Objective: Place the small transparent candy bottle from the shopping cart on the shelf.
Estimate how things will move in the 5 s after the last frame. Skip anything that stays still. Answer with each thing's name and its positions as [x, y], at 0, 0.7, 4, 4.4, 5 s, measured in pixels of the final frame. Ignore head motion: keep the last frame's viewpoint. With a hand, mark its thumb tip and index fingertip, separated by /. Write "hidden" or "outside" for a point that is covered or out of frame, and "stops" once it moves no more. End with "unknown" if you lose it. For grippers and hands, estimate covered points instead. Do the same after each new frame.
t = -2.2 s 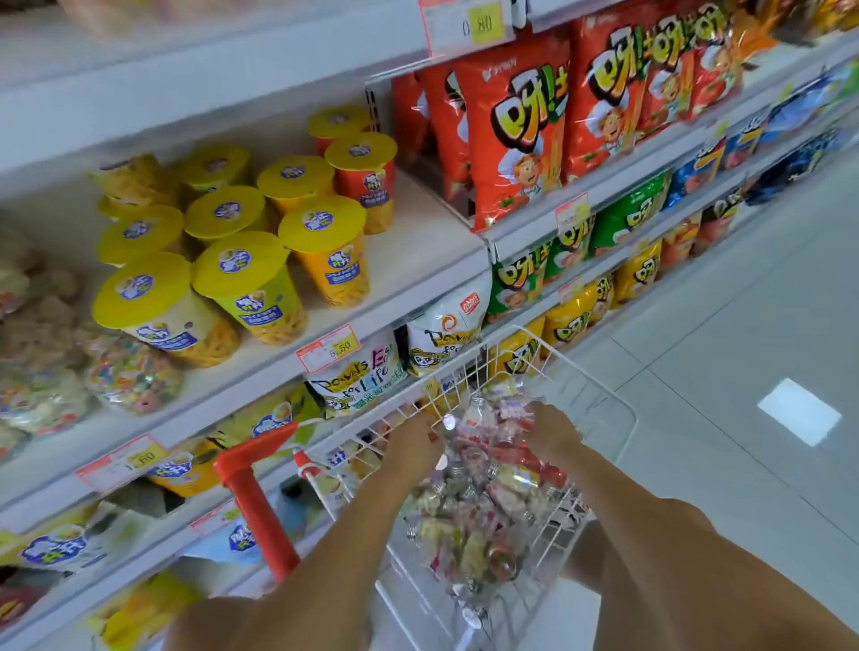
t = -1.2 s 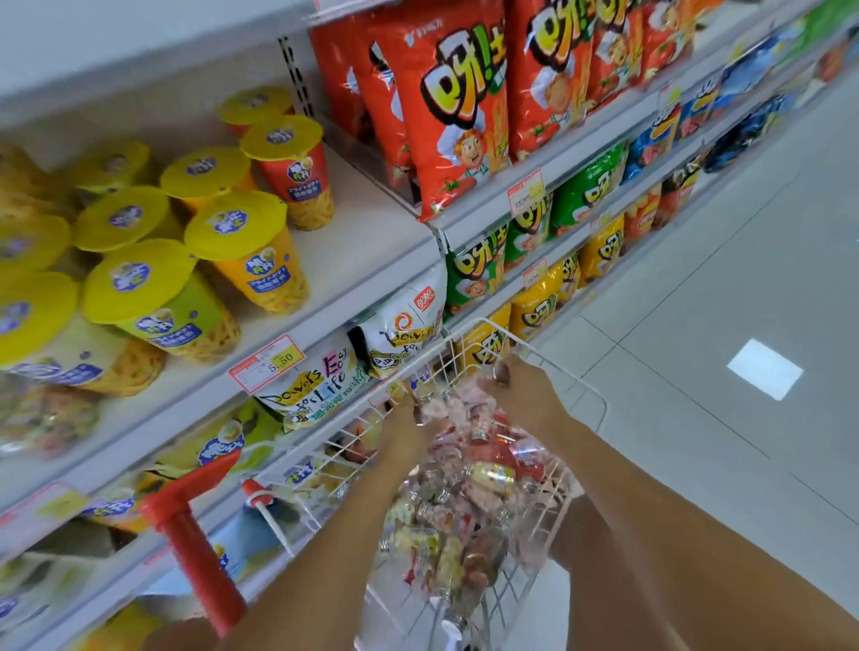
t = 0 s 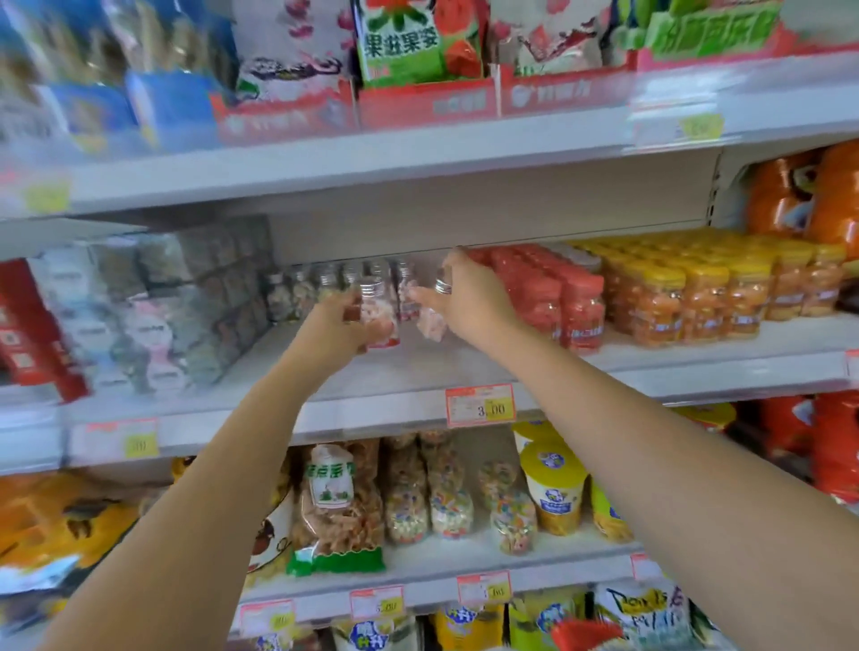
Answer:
clear bottle of pink candy: [378, 314] [385, 307] hidden hidden [380, 287]
clear bottle of pink candy: [435, 309] [426, 305] hidden hidden [407, 288]
clear bottle of pink candy: hidden hidden outside outside [797, 518]
left hand: [396, 323]/[385, 314] [396, 332]/[381, 324] outside outside [707, 584]/[667, 542]
right hand: [411, 285]/[443, 268] [403, 342]/[427, 324] outside outside [772, 481]/[761, 465]

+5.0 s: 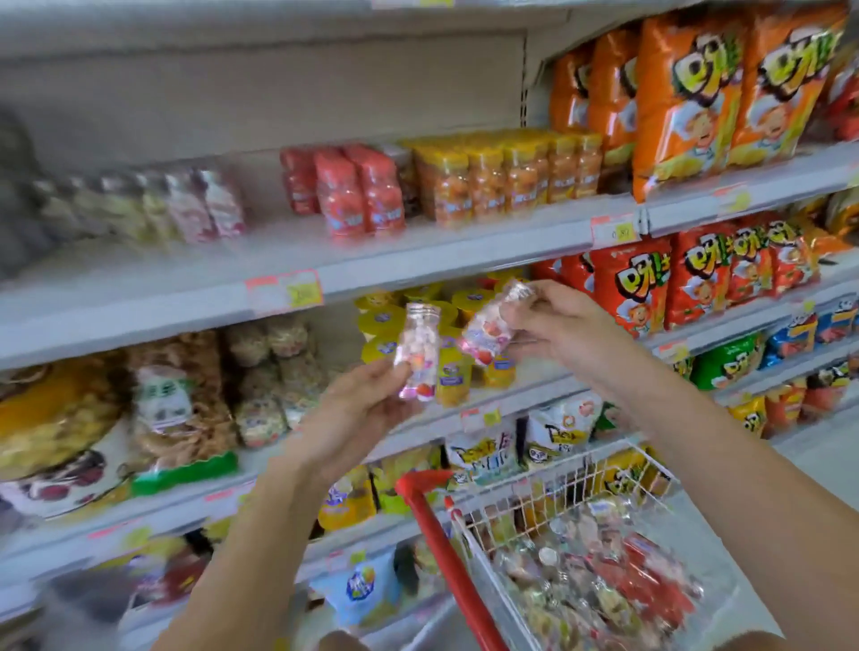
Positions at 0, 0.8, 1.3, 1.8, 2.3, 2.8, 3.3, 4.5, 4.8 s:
clear bottle of pink candy: [419, 353] [177, 222] [186, 216] [179, 213] [174, 208] stops
clear bottle of pink candy: [494, 323] [224, 214] [228, 214] [219, 210] [201, 194] stops
red candy jar: hidden hidden hidden hidden hidden hidden hidden [594, 455] [524, 415]
red candy jar: hidden hidden hidden hidden hidden hidden hidden [664, 481] [614, 415]
left hand: [419, 378]/[425, 370] [184, 242]/[176, 237] [193, 245]/[185, 240] [188, 245]/[179, 242] [333, 312]/[304, 363] [561, 510]/[553, 493] [609, 580]/[614, 574] [622, 460]/[588, 457] [523, 392]/[538, 413]
right hand: [501, 310]/[498, 301] [213, 208]/[218, 180] [242, 234]/[247, 226] [237, 226]/[241, 227] [341, 296]/[369, 291] [623, 496]/[630, 499] [681, 571]/[677, 582] [651, 462]/[671, 479] [624, 389]/[605, 392]

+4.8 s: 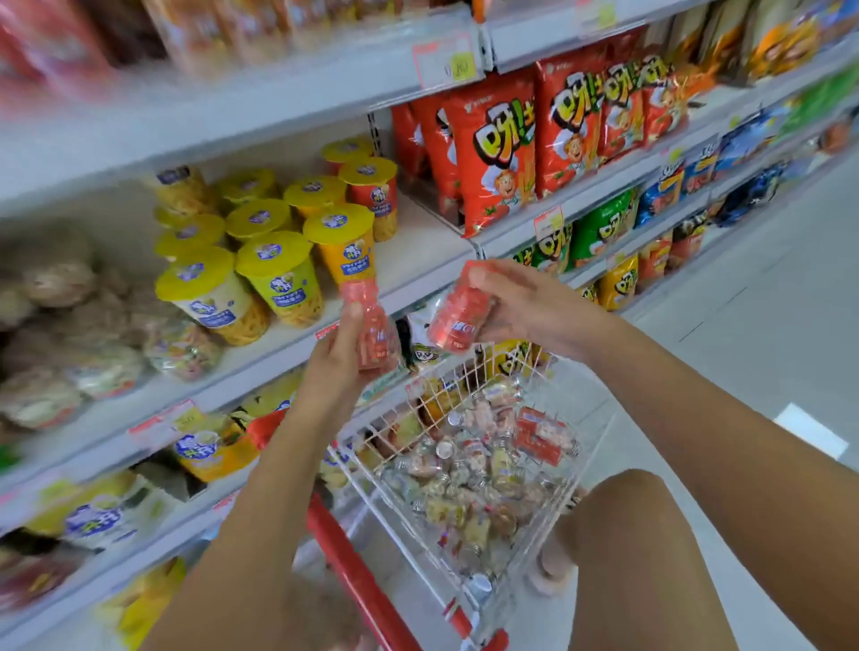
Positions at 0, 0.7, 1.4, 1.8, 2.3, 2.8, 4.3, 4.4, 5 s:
red candy jar: [368, 326] outside outside outside outside outside hidden hidden hidden
red candy jar: [462, 309] outside outside outside outside outside outside outside outside
left hand: [360, 300]/[386, 321] outside outside outside outside outside outside outside outside
right hand: [467, 277]/[453, 282] outside outside outside outside outside outside outside outside

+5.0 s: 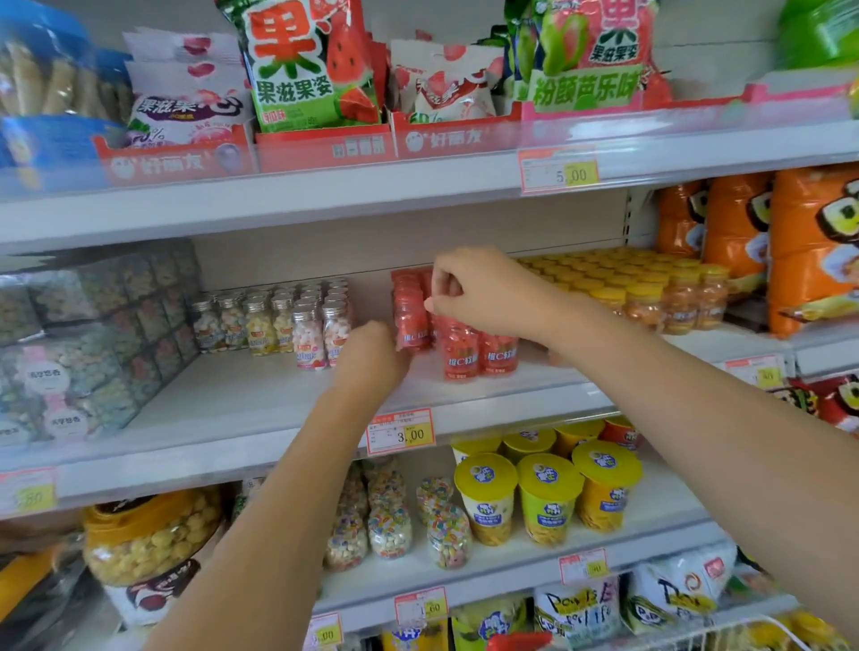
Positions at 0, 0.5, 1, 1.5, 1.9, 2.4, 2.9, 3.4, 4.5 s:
red candy jar: hidden hidden hidden hidden hidden hidden outside outside [390, 336]
red candy jar: hidden hidden hidden hidden hidden hidden outside outside [449, 325]
left hand: [408, 341]/[398, 351] [668, 648]/outside outside outside outside outside outside outside [405, 347]/[389, 337]
right hand: [422, 301]/[435, 300] [711, 628]/[719, 616] outside outside outside outside outside outside [453, 314]/[450, 278]

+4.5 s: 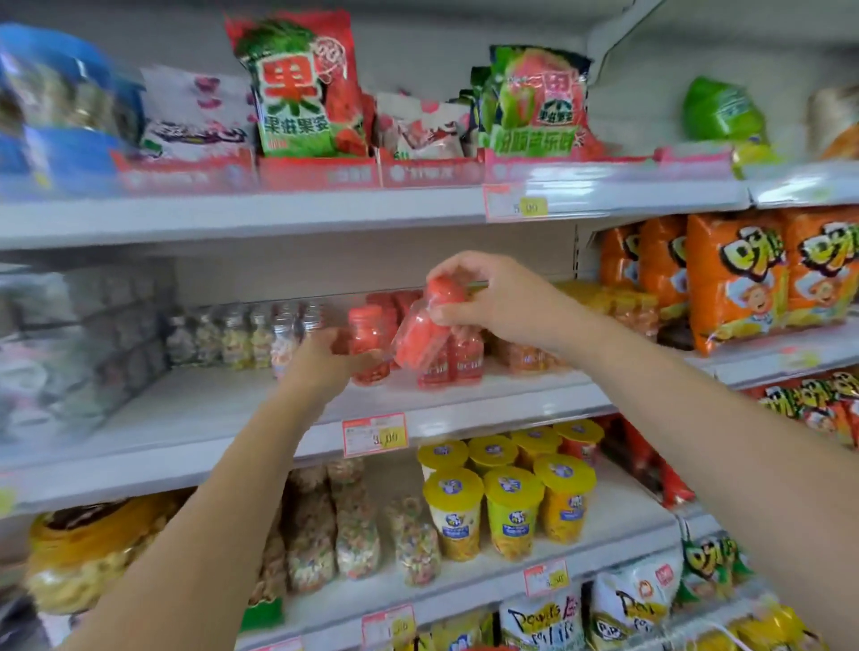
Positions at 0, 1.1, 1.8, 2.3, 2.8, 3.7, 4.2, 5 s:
red candy jar: [425, 326] [395, 362] [392, 360] stops
clear bottle of pink candy: hidden hidden hidden hidden hidden hidden outside [709, 613]
left hand: [382, 354]/[368, 345] [383, 368]/[381, 359] [380, 367]/[378, 364] [379, 366]/[377, 369] [379, 334]/[379, 352] outside outside [598, 618]/[579, 619]
right hand: [429, 315]/[426, 286] [353, 336]/[376, 315] [371, 345]/[378, 327] [374, 351]/[377, 322] [402, 340]/[420, 336] outside outside [682, 592]/[665, 597]

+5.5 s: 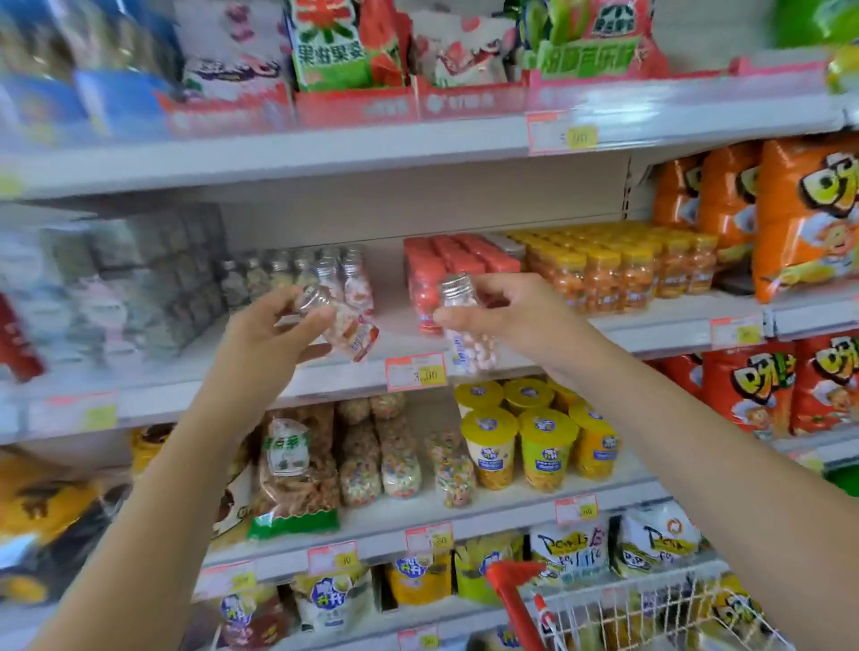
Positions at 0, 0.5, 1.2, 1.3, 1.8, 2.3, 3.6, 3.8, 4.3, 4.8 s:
clear bottle of pink candy: [341, 323] [298, 313] [315, 310] [320, 308] [325, 303] stops
clear bottle of pink candy: [467, 326] [346, 306] [348, 306] [354, 302] stops
clear bottle of yellow candy: hidden hidden hidden hidden hidden hidden hidden hidden outside [475, 501]
left hand: [328, 305]/[333, 304] [296, 290]/[295, 274] [315, 331]/[312, 323] [320, 330]/[316, 325] [326, 329]/[315, 332] [317, 312]/[309, 307] outside outside outside [469, 499]/[471, 473]
right hand: [436, 320]/[452, 324] [352, 310]/[340, 294] [341, 336]/[356, 318] [368, 321]/[370, 319] [378, 311]/[376, 305] [365, 308]/[362, 306] outside outside outside [566, 521]/[557, 485]

